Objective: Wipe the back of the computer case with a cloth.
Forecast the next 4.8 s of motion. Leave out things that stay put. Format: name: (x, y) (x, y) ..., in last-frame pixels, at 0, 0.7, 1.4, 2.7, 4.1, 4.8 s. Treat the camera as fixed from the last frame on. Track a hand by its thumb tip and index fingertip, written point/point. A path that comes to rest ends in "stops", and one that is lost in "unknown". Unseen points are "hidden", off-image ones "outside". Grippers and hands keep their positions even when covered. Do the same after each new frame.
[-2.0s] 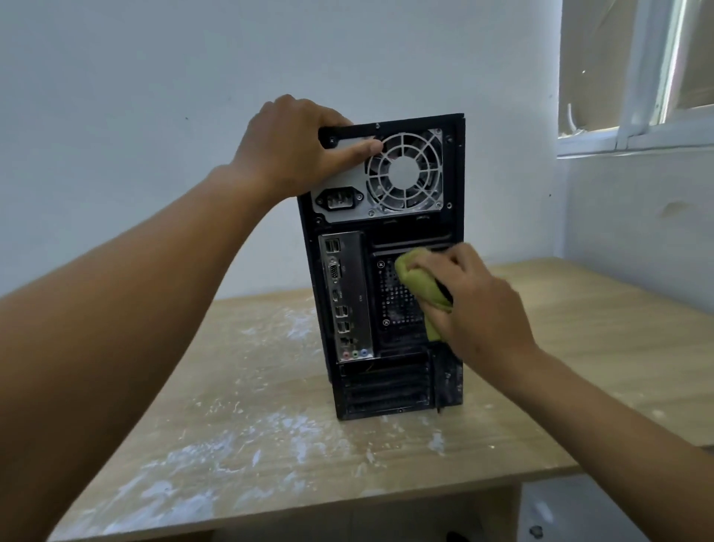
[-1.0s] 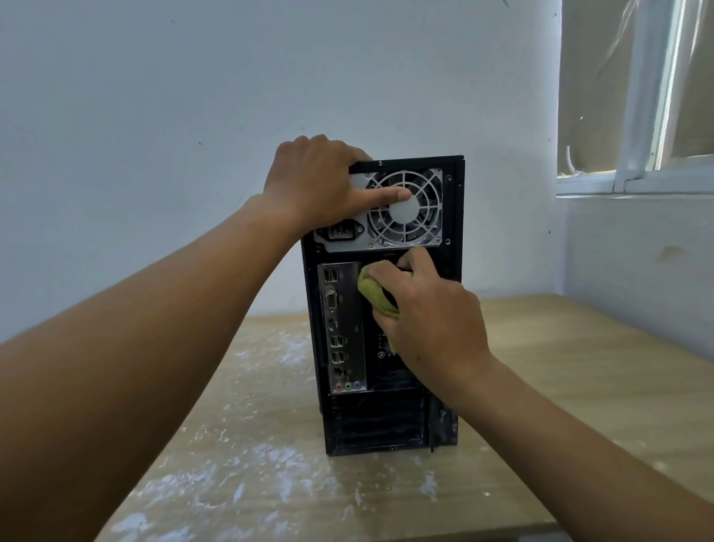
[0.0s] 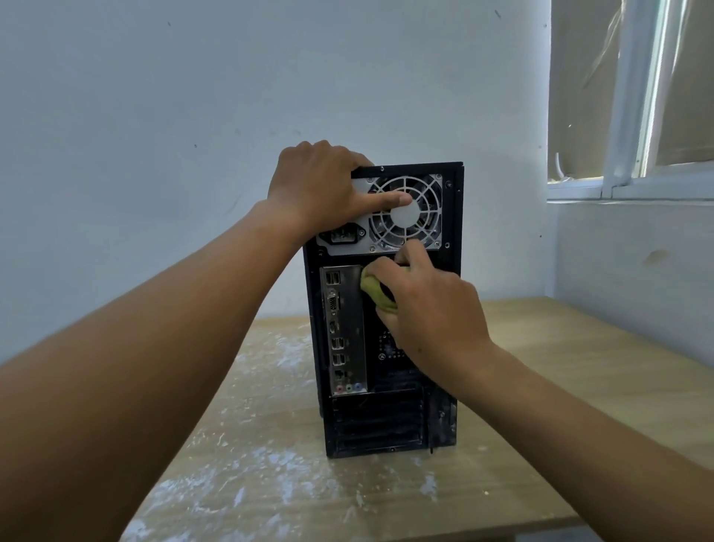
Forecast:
yellow-green cleaning cloth: (377, 292) (477, 278) (458, 288) (455, 294) (443, 290) (435, 375)
right hand: (377, 309)/(378, 281) (460, 272)/(463, 245) (442, 286)/(446, 261) (440, 287)/(449, 268) (431, 285)/(433, 264) (427, 383)/(427, 357)

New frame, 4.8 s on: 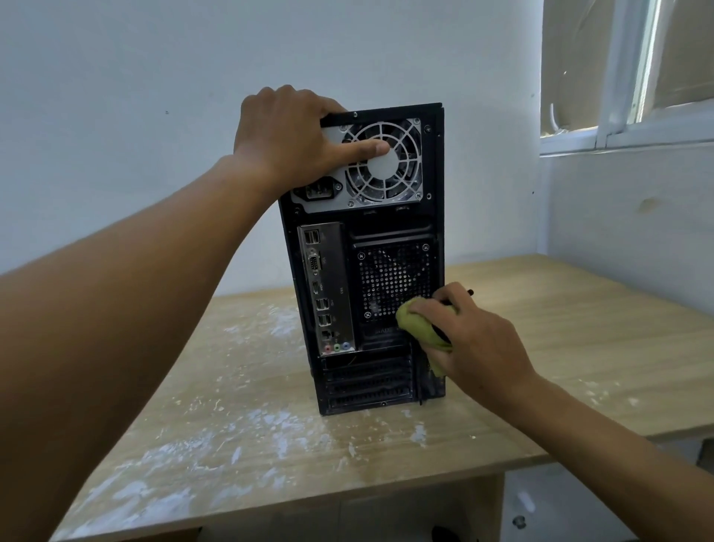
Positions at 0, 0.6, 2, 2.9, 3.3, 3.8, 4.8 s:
yellow-green cleaning cloth: (422, 329) (403, 282) (391, 334) (386, 255) (380, 321) (382, 340) (374, 349)
right hand: (413, 338)/(413, 312) (397, 296)/(393, 269) (391, 354)/(384, 328) (371, 260)/(366, 231) (374, 332)/(369, 309) (380, 356)/(370, 326) (375, 372)/(372, 342)

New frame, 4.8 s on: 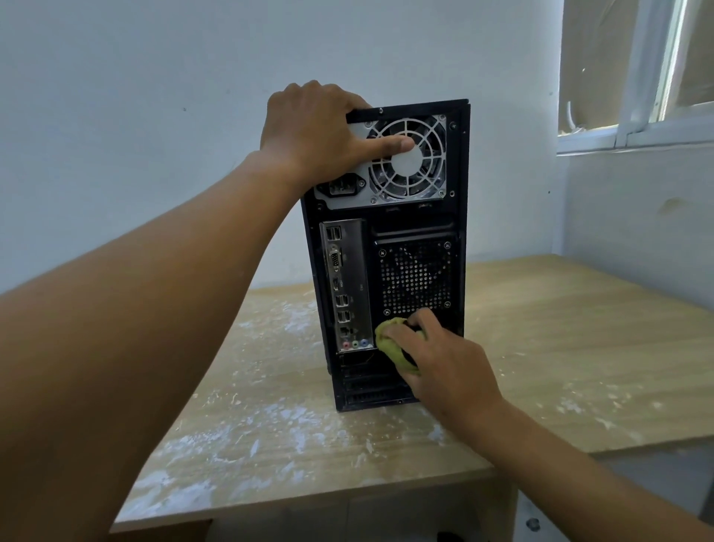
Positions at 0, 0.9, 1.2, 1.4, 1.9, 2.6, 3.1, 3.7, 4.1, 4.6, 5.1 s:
yellow-green cleaning cloth: (393, 346) (458, 346) (378, 348) (391, 342) (466, 335) (467, 296) (462, 375) (478, 328) (470, 381) (470, 371) (450, 379)
left hand: (412, 140)/(370, 105) (411, 142)/(369, 107) (412, 141)/(370, 106) (413, 141)/(370, 106) (411, 145)/(368, 112) (396, 143)/(360, 119) (401, 151)/(356, 118) (417, 159)/(370, 111) stops
right hand: (393, 369)/(391, 339) (443, 331)/(452, 317) (368, 341)/(380, 314) (379, 334)/(393, 309) (449, 318)/(467, 309) (453, 302)/(455, 271) (450, 396)/(453, 359) (462, 342)/(469, 307) (456, 403)/(457, 365) (458, 390)/(460, 350) (449, 408)/(444, 371)

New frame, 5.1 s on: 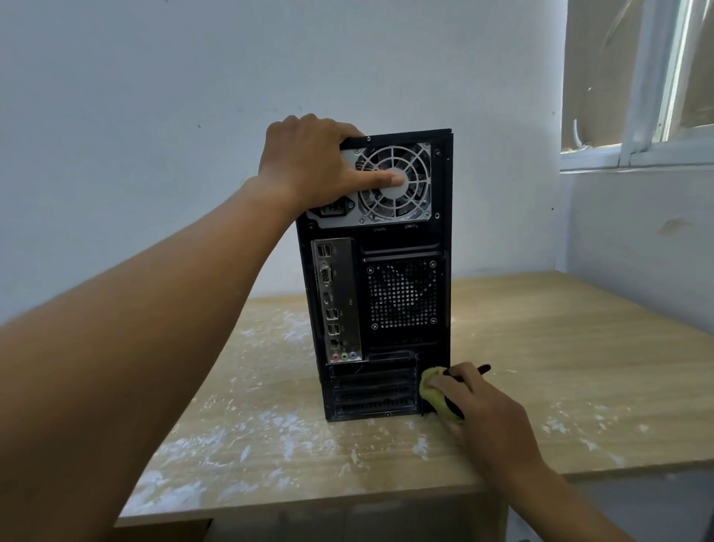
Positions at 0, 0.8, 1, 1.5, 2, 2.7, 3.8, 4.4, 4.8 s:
yellow-green cleaning cloth: (436, 393) (452, 346) (453, 365) (452, 414) (473, 399) (438, 413) (437, 394) (426, 410) (437, 393)
right hand: (435, 423)/(430, 386) (440, 352)/(444, 325) (440, 375)/(441, 346) (441, 411)/(440, 389) (458, 392)/(470, 384) (434, 410)/(428, 378) (422, 398)/(423, 368) (421, 409)/(425, 383) (425, 385)/(433, 376)

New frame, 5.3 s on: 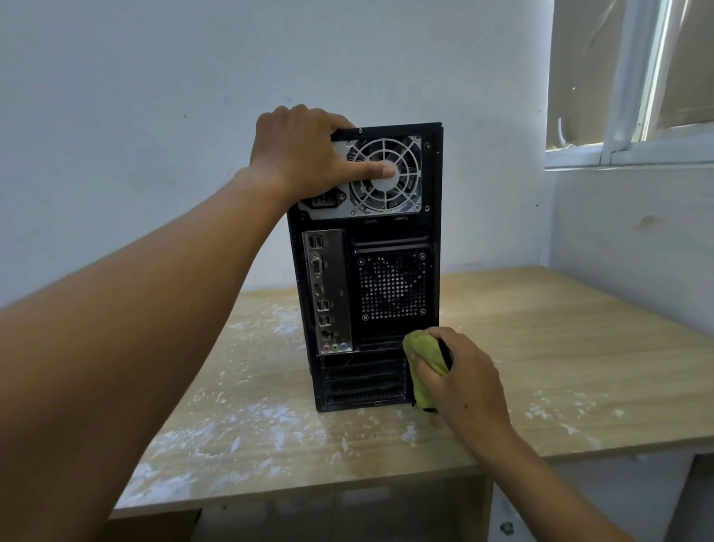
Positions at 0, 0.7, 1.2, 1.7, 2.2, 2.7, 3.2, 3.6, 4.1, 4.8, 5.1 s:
yellow-green cleaning cloth: (425, 360) (440, 391) (428, 389) (421, 400) (412, 364) (351, 362) (422, 343) (353, 360) (350, 360) (322, 386) (321, 370)
left hand: (397, 171)/(350, 126) (394, 169)/(352, 125) (395, 169)/(350, 125) (397, 169)/(351, 127) (398, 170)/(352, 127) (394, 170)/(352, 129) (393, 169)/(352, 124) (392, 167)/(355, 129) (357, 157)/(334, 138) stops
right hand: (411, 353)/(413, 339) (429, 363)/(434, 366) (416, 383)/(418, 359) (408, 392)/(413, 367) (399, 370)/(404, 341) (338, 403)/(352, 362) (411, 345)/(420, 320) (340, 374)/(350, 341) (338, 378)/(344, 343) (316, 415)/(320, 376) (311, 385)/(317, 354)

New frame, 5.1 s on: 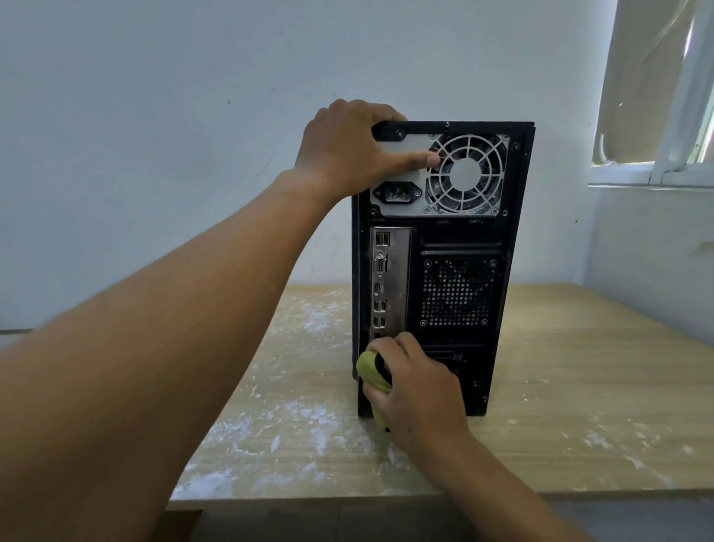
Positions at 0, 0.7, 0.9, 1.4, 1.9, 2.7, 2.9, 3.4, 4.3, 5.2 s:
yellow-green cleaning cloth: (371, 374) (362, 269) (363, 332) (366, 411) (361, 421) (389, 394) (380, 403) (367, 419) (425, 411) (423, 410)
right hand: (360, 388)/(369, 357) (356, 276)/(361, 244) (354, 350)/(358, 316) (358, 454)/(362, 411) (365, 419)/(366, 402) (373, 401)/(384, 372) (368, 407)/(379, 375) (360, 421)/(361, 397) (424, 415)/(431, 378) (428, 413)/(431, 378)

